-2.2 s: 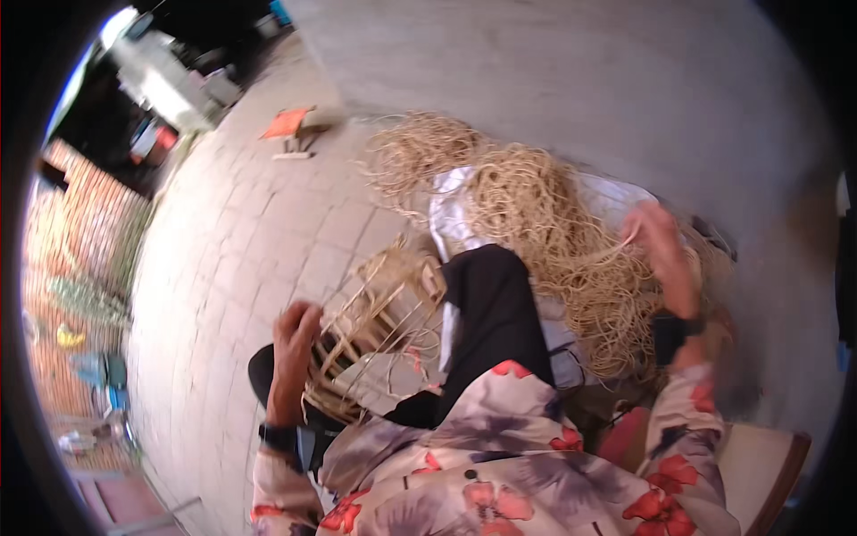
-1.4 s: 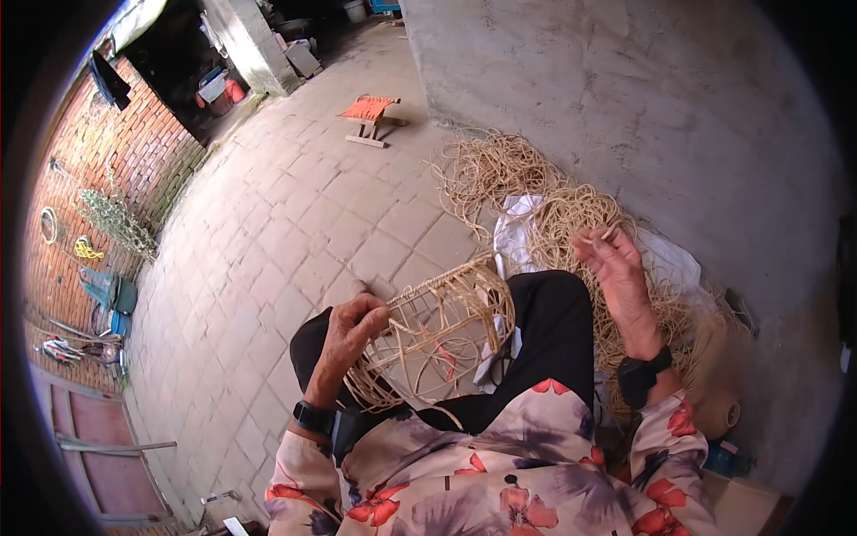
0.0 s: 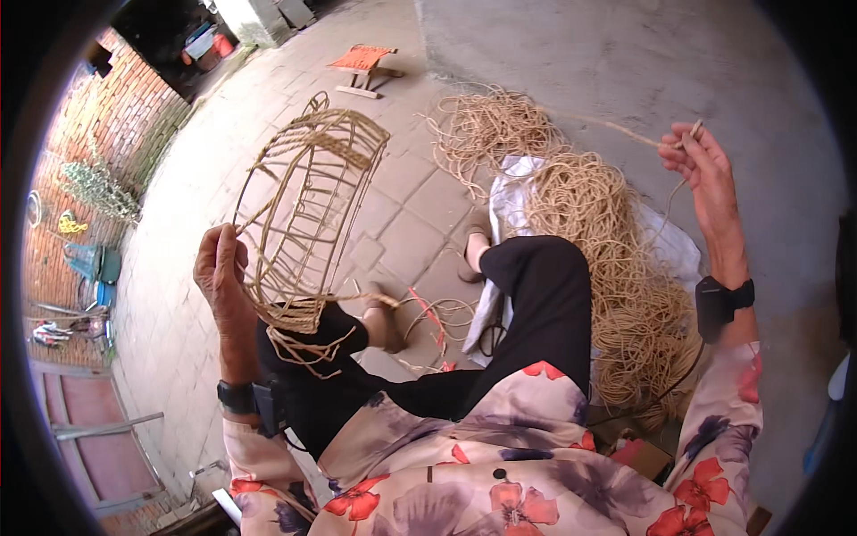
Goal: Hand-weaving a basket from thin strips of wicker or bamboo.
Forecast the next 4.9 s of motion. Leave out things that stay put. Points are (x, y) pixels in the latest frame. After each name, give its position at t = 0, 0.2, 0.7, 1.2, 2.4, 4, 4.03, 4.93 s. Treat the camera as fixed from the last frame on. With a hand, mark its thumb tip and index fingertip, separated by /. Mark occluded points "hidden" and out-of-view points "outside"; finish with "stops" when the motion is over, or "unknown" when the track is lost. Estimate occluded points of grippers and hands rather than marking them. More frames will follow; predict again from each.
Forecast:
partly woven basket frame: (308, 221) (296, 222) (338, 216) (361, 213) (377, 228) (441, 326) stops
tan weaving strand: (663, 145) (640, 198) hidden hidden hidden hidden hidden hidden
tan weaving strand: hidden hidden hidden hidden hidden (556, 403) (552, 405) (544, 424)
left hand: (226, 229)/(234, 227) (222, 233)/(232, 232) (278, 216)/(284, 223) (306, 214)/(309, 219) (322, 225)/(326, 228) (412, 286)/(413, 296) (410, 288)/(412, 298) (429, 292)/(426, 301)
right hand: (689, 136)/(674, 129) (656, 184)/(648, 184) (518, 322)/(519, 325) (486, 298)/(490, 300) (474, 356)/(477, 359) (497, 354)/(503, 367) (489, 364)/(498, 376) (481, 400)/(504, 397)

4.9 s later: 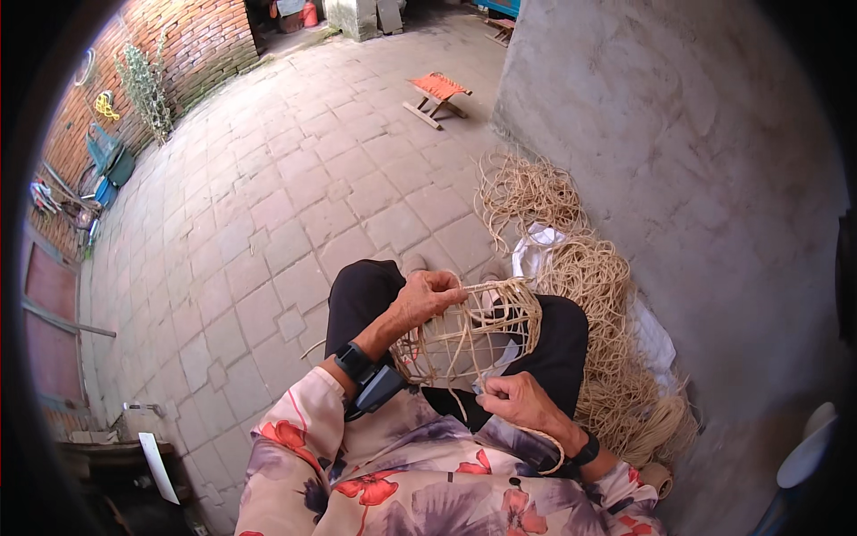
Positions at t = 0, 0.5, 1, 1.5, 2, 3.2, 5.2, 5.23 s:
partly woven basket frame: (465, 332) (463, 333) (466, 339) (464, 332) (464, 332) (486, 335) (460, 331) (461, 331)
tan weaving strand: (533, 431) (526, 406) (495, 309) (549, 305) (487, 340) (476, 367) hidden hidden
left hand: (463, 294)/(455, 302) (465, 315)/(458, 315) (477, 337)/(471, 336) (459, 344)/(464, 333) (461, 343)/(462, 335) (452, 340)/(442, 345) (417, 325)/(406, 330) (418, 325)/(407, 330)
right hand: (483, 399)/(501, 402) (547, 427)/(537, 434) (494, 312)/(494, 302) (554, 318)/(552, 320) (495, 345)/(498, 346) (459, 358)/(469, 352) (585, 377)/(583, 376) (583, 384)/(582, 384)

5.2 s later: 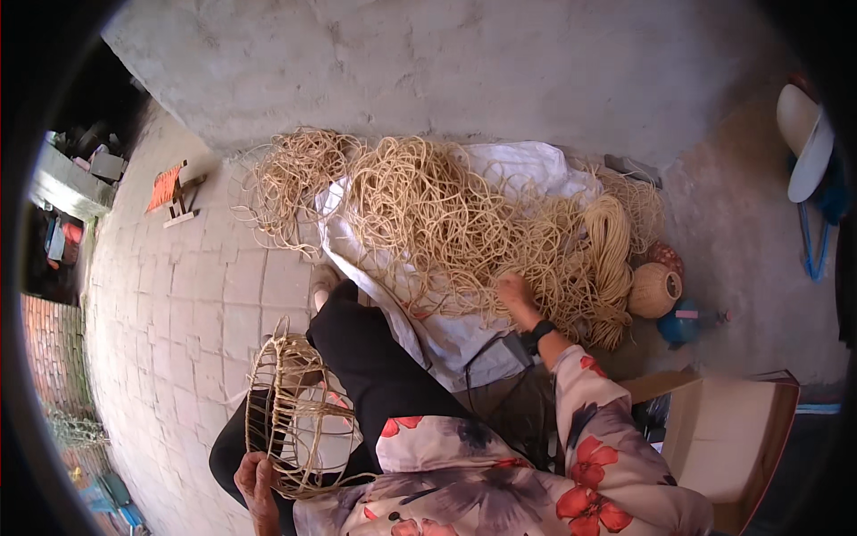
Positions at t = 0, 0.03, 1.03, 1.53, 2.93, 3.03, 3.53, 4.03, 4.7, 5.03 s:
partly woven basket frame: (301, 415) (302, 415) (305, 415) (301, 422) (304, 408) (302, 407) (303, 412) (300, 424) (294, 436) (293, 439)
tan weaving strand: hidden hidden hidden hidden hidden hidden (497, 314) (441, 141) (283, 441) (409, 270)
left hand: (263, 461)/(269, 462) (263, 460)/(269, 462) (272, 453)/(278, 457) (273, 464)/(278, 466) (273, 461)/(277, 465) (273, 462)/(278, 466) (273, 458)/(279, 463) (276, 459)/(281, 462) (283, 459)/(280, 459) (277, 464)/(276, 465)
right hand: (482, 281)/(481, 281) (491, 285)/(490, 285) (395, 289)/(395, 287) (441, 252)/(437, 252) (510, 321)/(507, 317) (507, 323)/(504, 319) (508, 320)/(511, 320) (484, 183)/(480, 195) (298, 426)/(302, 416) (565, 108)/(562, 111)

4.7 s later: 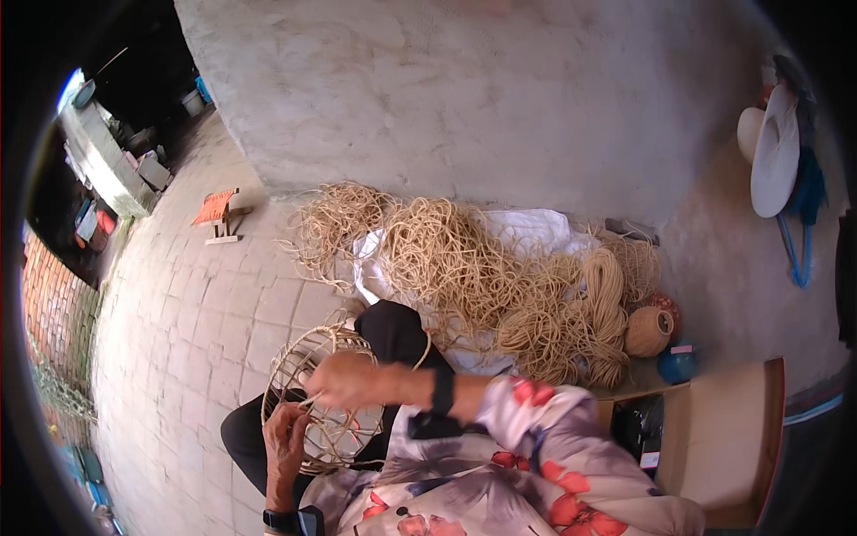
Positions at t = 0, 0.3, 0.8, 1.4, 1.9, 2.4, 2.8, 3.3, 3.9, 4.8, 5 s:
tan weaving strand: (311, 399) (440, 259) (405, 390) (290, 387) (366, 371) (303, 387) (308, 385) (311, 397) (310, 392) (307, 396) (304, 398)
left hand: (305, 417)/(303, 418) (298, 423)/(296, 425) (308, 419)/(304, 416) (315, 412)/(312, 410) (312, 411)/(309, 410) (286, 371)/(292, 381) (288, 396)/(301, 401) (299, 397)/(305, 399) stops
right hand: (329, 386)/(334, 381) (546, 165)/(545, 168) (595, 197)/(586, 183) (268, 359)/(275, 372) (340, 221)/(338, 222) (401, 253)/(397, 263) (311, 375)/(319, 380) (326, 409)/(339, 405) (315, 391)/(313, 383) (311, 394)/(305, 392) (306, 390)/(307, 381)

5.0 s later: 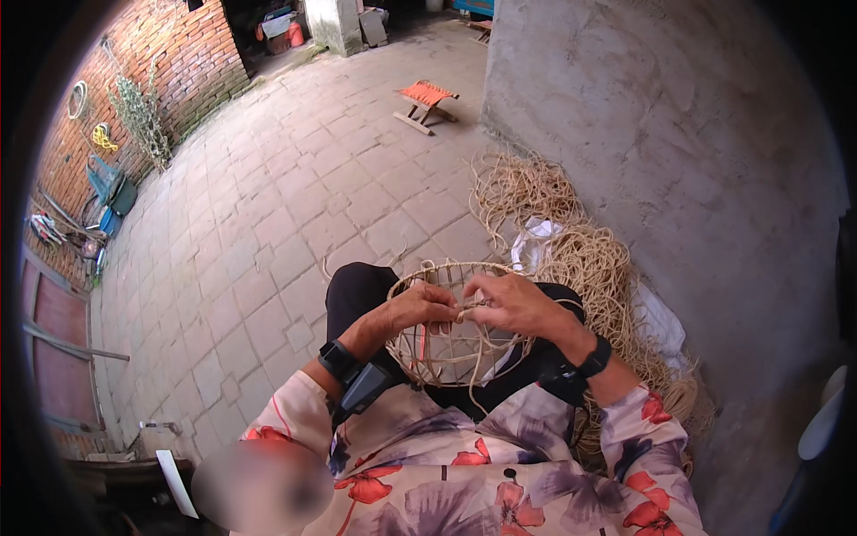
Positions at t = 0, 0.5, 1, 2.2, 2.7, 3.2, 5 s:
right hand: (478, 311)/(481, 304) (495, 321)/(502, 322) (488, 324)/(494, 324) (480, 322)/(486, 322) (473, 321)/(480, 321) (477, 324)/(481, 313) (495, 326)/(496, 323)

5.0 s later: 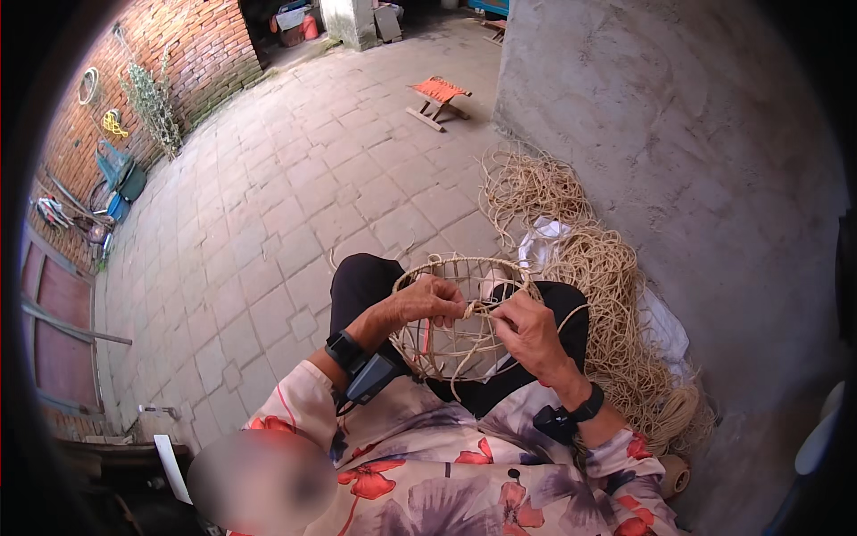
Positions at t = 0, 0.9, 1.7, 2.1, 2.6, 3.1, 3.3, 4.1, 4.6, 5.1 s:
right hand: (499, 319)/(500, 316) (482, 318)/(478, 312) (477, 311)/(465, 305) (482, 317)/(482, 309) (481, 321)/(481, 313) (482, 315)/(476, 297) (479, 313)/(471, 298) (481, 299)/(481, 296) (483, 296)/(485, 292) (475, 309)/(481, 304)

